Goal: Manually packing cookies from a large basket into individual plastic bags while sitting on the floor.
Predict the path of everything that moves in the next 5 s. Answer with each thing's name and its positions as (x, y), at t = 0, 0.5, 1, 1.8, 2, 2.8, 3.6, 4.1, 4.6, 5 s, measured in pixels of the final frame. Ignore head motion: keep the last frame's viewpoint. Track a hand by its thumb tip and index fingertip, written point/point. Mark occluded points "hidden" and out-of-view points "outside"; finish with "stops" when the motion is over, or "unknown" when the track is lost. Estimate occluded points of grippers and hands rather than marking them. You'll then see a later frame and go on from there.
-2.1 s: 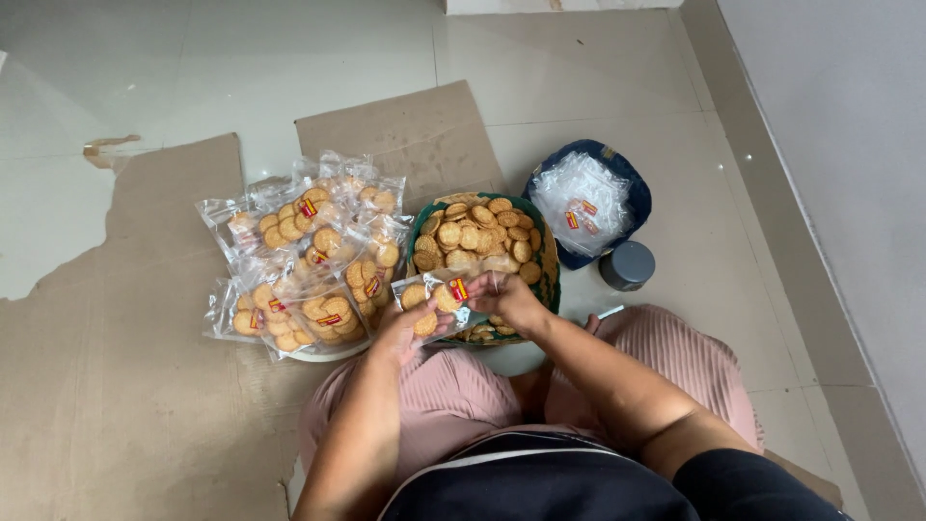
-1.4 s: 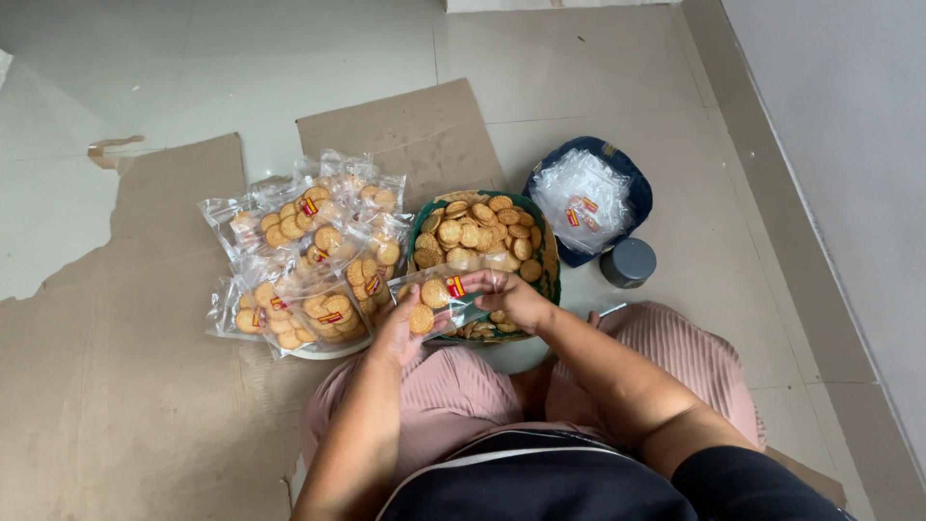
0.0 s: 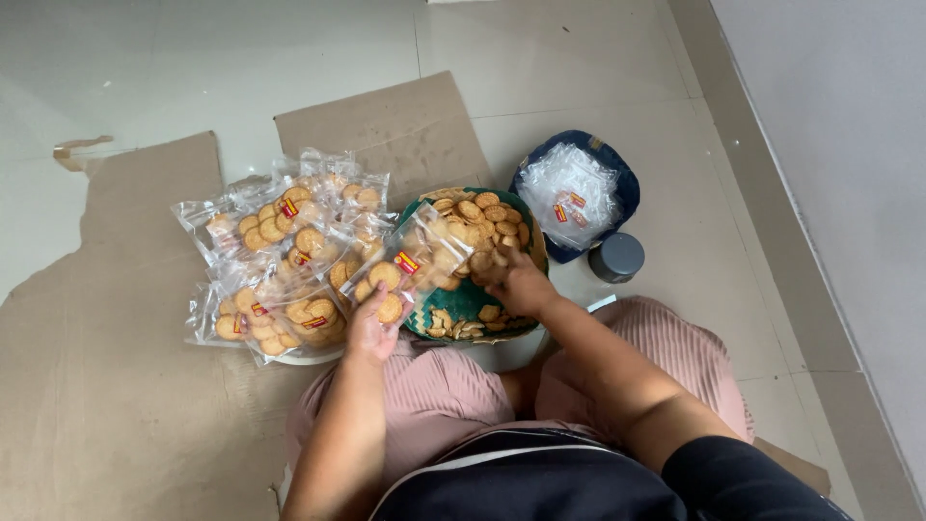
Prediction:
clear plastic bag with red and yellow label: (407, 268) (416, 271) (419, 275) (425, 284) (431, 287) (435, 290) (436, 294) (436, 296) (434, 296) (429, 289)
round golden cookie: (385, 276) (394, 280) (399, 280) (406, 284) (412, 286) (416, 288) (419, 289) (422, 290) (419, 288) (412, 284)
round golden cookie: hidden hidden (498, 229) (466, 275) (460, 293) (447, 300) (433, 308) (432, 312) (428, 313) (425, 306)
left hand: (379, 279)/(385, 277) (391, 282)/(393, 282) (396, 285)/(400, 282) (404, 291)/(405, 286) (408, 295)/(410, 292) (415, 298)/(411, 292) (416, 299)/(415, 292) (424, 301)/(419, 293) (418, 301)/(414, 294) (416, 298)/(409, 287)
right hand: (482, 293)/(481, 280) (513, 279)/(503, 259) (507, 239)/(515, 220) (478, 260)/(472, 257) (459, 279)/(456, 278) (470, 306)/(455, 285) (473, 311)/(450, 291) (478, 324)/(448, 296) (475, 323)/(460, 313) (462, 299)/(451, 289)

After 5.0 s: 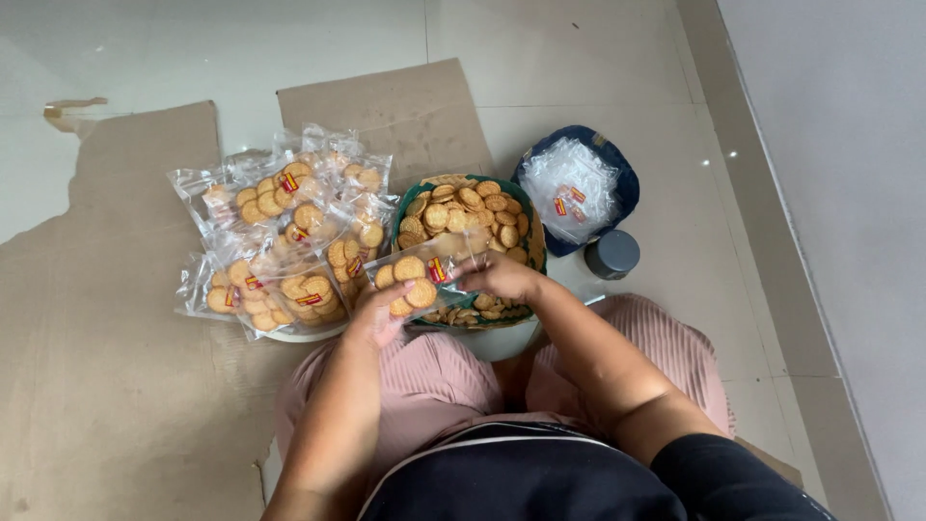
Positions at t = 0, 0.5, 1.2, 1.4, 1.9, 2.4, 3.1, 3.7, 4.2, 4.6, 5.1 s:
clear plastic bag with red and yellow label: (427, 275) (407, 253) (416, 262) (422, 270) (425, 275) (426, 281) (431, 280) (432, 282) (465, 296) stops
round golden cookie: (409, 269) (384, 257) (392, 265) (398, 271) (402, 271) (406, 272) (413, 272) (416, 273) hidden hidden hidden
round golden cookie: (421, 292) (400, 275) (407, 286) (411, 292) (414, 294) (417, 297) (425, 297) (428, 296) (467, 317) (461, 313) (465, 320)
round golden cookie: hidden hidden (504, 234) (491, 237) (470, 251) (443, 282) (438, 268) (441, 266) (465, 285) (460, 288) (462, 293)
left hand: (413, 284)/(406, 273) (390, 267)/(384, 262) (396, 275)/(389, 271) (403, 280)/(396, 274) (406, 284)/(400, 276) (407, 289)/(402, 279) (415, 291)/(410, 281) (415, 287)/(414, 281) (450, 322)/(455, 303) (460, 323)/(454, 304) (460, 330)/(459, 308)
right hand: (460, 287)/(449, 277) (484, 280)/(483, 266) (507, 243)/(505, 217) (499, 242)/(501, 216) (479, 250)/(482, 236) (475, 277)/(462, 269) (466, 288)/(451, 270) (458, 285)/(453, 270) (480, 289)/(476, 283) (476, 285)/(491, 285) (476, 298)/(474, 284)

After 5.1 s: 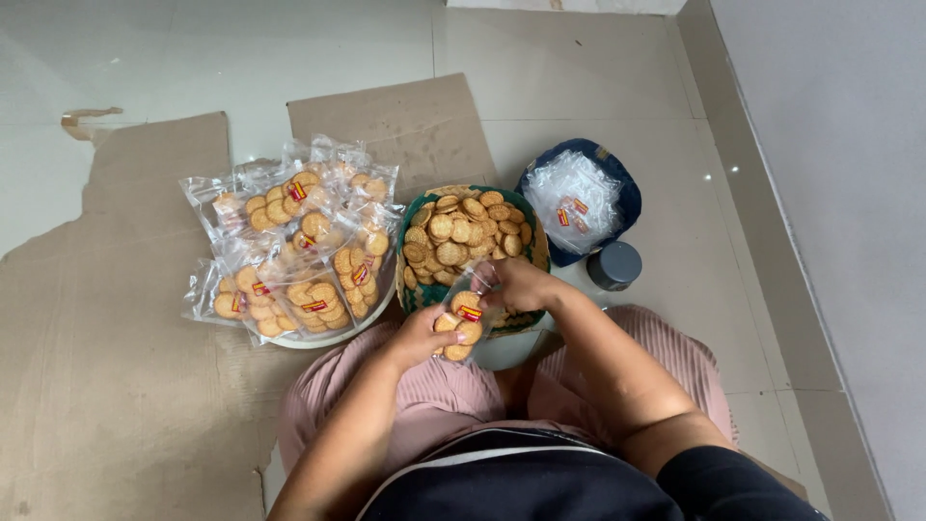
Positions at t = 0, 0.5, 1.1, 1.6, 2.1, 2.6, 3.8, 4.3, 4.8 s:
clear plastic bag with red and yellow label: (466, 311) (460, 317) (395, 267) (375, 264) (417, 275) (445, 302) stops
round golden cookie: (467, 331) (469, 335) (420, 280) (398, 270) (434, 293) (449, 328) stops
round golden cookie: (466, 304) (454, 312) (385, 271) (364, 268) (405, 278) (434, 306) stops
round golden cookie: hidden hidden hidden hidden hidden (485, 235) (463, 304) stops
left hand: (463, 341)/(461, 319) (464, 348)/(463, 321) (401, 276)/(406, 269) (374, 269)/(384, 259) (417, 289)/(413, 277) (448, 331)/(446, 307) stops
right hand: (479, 310)/(478, 295) (469, 301)/(471, 299) (473, 227)/(472, 224) (456, 307)/(458, 287) (471, 270)/(462, 258) (491, 243)/(501, 218) (463, 302)/(464, 294) (461, 300)/(457, 292) (452, 296)/(447, 291)

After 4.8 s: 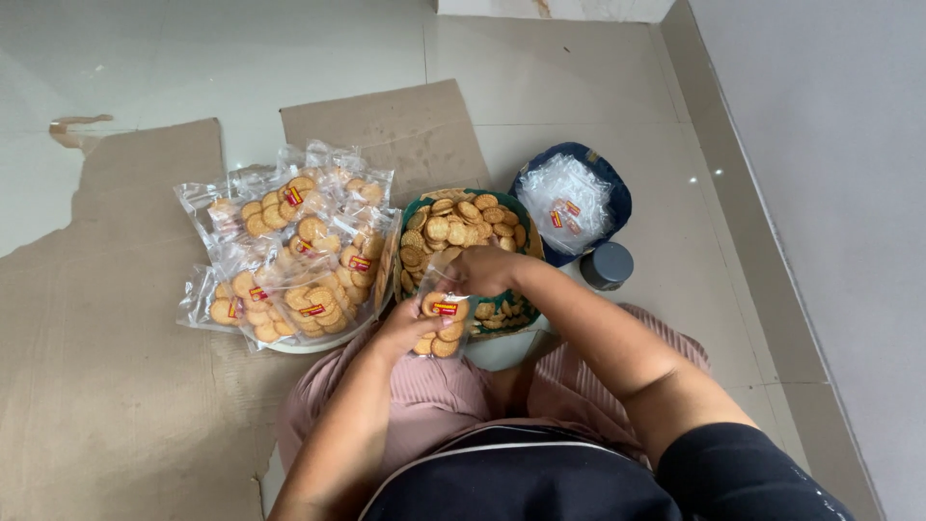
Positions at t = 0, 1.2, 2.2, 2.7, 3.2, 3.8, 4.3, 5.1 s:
clear plastic bag with red and yellow label: (444, 305) (417, 292) (427, 297) (433, 302) (450, 315) (459, 317) stops
round golden cookie: (450, 329) (436, 310) (441, 319) (447, 324) hidden hidden hidden hidden
round golden cookie: (456, 307) (429, 289) (435, 296) (446, 302) (463, 315) hidden hidden hidden
round golden cookie: hidden hidden (509, 247) (504, 239) (472, 252) (471, 293) (466, 306) (450, 301)
left hand: (449, 331)/(444, 305) (420, 302)/(413, 287) (430, 307)/(424, 296) (441, 319)/(432, 289) (459, 337)/(458, 296) (460, 341)/(457, 312) (464, 341)/(458, 318) (462, 329)/(460, 308)
right hand: (452, 297)/(447, 292) (512, 273)/(516, 262) (509, 289)/(509, 268) (510, 238)/(516, 224) (476, 253)/(484, 235) (479, 287)/(473, 283) (483, 314)/(481, 306) (462, 305)/(453, 288)

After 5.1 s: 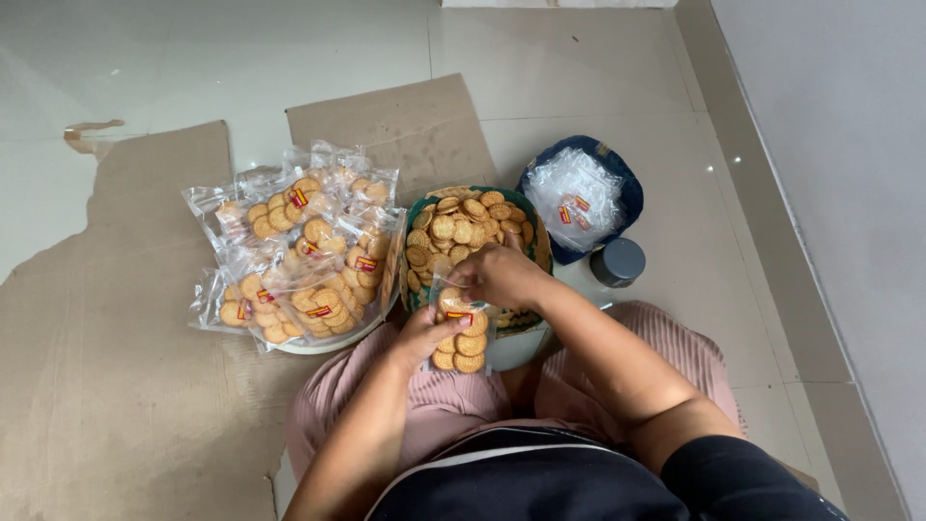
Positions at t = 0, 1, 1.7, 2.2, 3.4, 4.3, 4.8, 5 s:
clear plastic bag with red and yellow label: (462, 321) (404, 287) (421, 297) (446, 309) (446, 304) (459, 316) (481, 307) (480, 310)
round golden cookie: (453, 301) (381, 274) (407, 284) (436, 295) (438, 290) (444, 299) hidden hidden
round golden cookie: hidden hidden hidden (461, 244) (462, 288) (472, 297) (489, 286) (490, 290)
left hand: (466, 328)/(464, 307) (397, 273)/(401, 267) (423, 293)/(415, 282) (451, 311)/(447, 290) (450, 306)/(445, 285) (466, 310)/(463, 297) (473, 279)/(474, 272) (474, 278)/(477, 276)
right hand: (465, 305)/(456, 288) (496, 303)/(501, 291) (507, 271)/(502, 269) (467, 247)/(471, 225) (464, 290)/(465, 276) (469, 294)/(464, 281) (480, 274)/(480, 228) (482, 276)/(480, 267)

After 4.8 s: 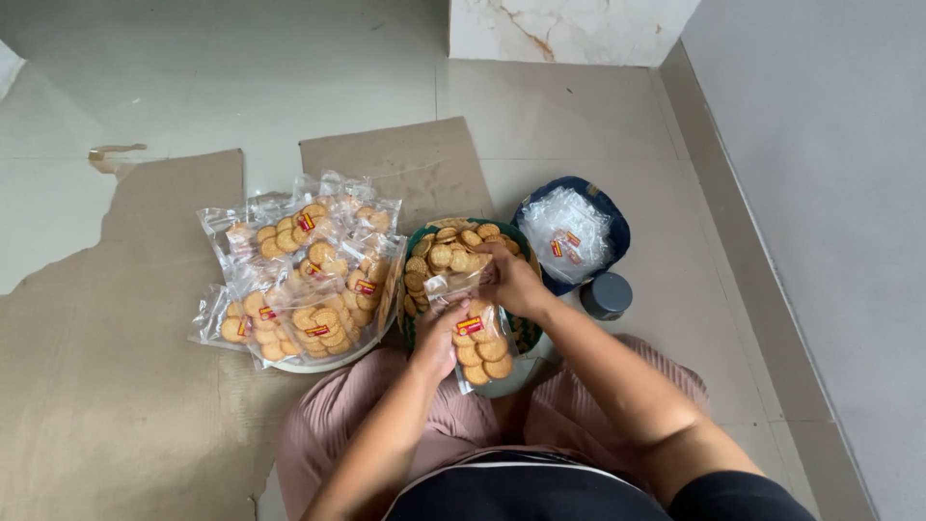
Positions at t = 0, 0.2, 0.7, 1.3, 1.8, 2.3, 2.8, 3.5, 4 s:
clear plastic bag with red and yellow label: (472, 330) (471, 333) (478, 348) (478, 353) (481, 338) (485, 342) (484, 344) (496, 348) (488, 345)
round golden cookie: (480, 310) (481, 314) (485, 326) (486, 333) (488, 318) hidden hidden hidden hidden
left hand: (465, 301)/(467, 295) (466, 301)/(469, 300) (460, 316)/(461, 312) (461, 317)/(463, 316) (446, 297)/(454, 301) (463, 312)/(469, 307) (458, 311)/(460, 313) (465, 324)/(464, 323) (454, 310)/(451, 314)
right hand: (472, 297)/(474, 254) (474, 300)/(472, 291) (476, 305)/(474, 304) (474, 311)/(471, 313) (479, 289)/(479, 300) (462, 316)/(472, 308) (473, 307)/(474, 308) (465, 323)/(479, 313) (475, 292)/(478, 303)

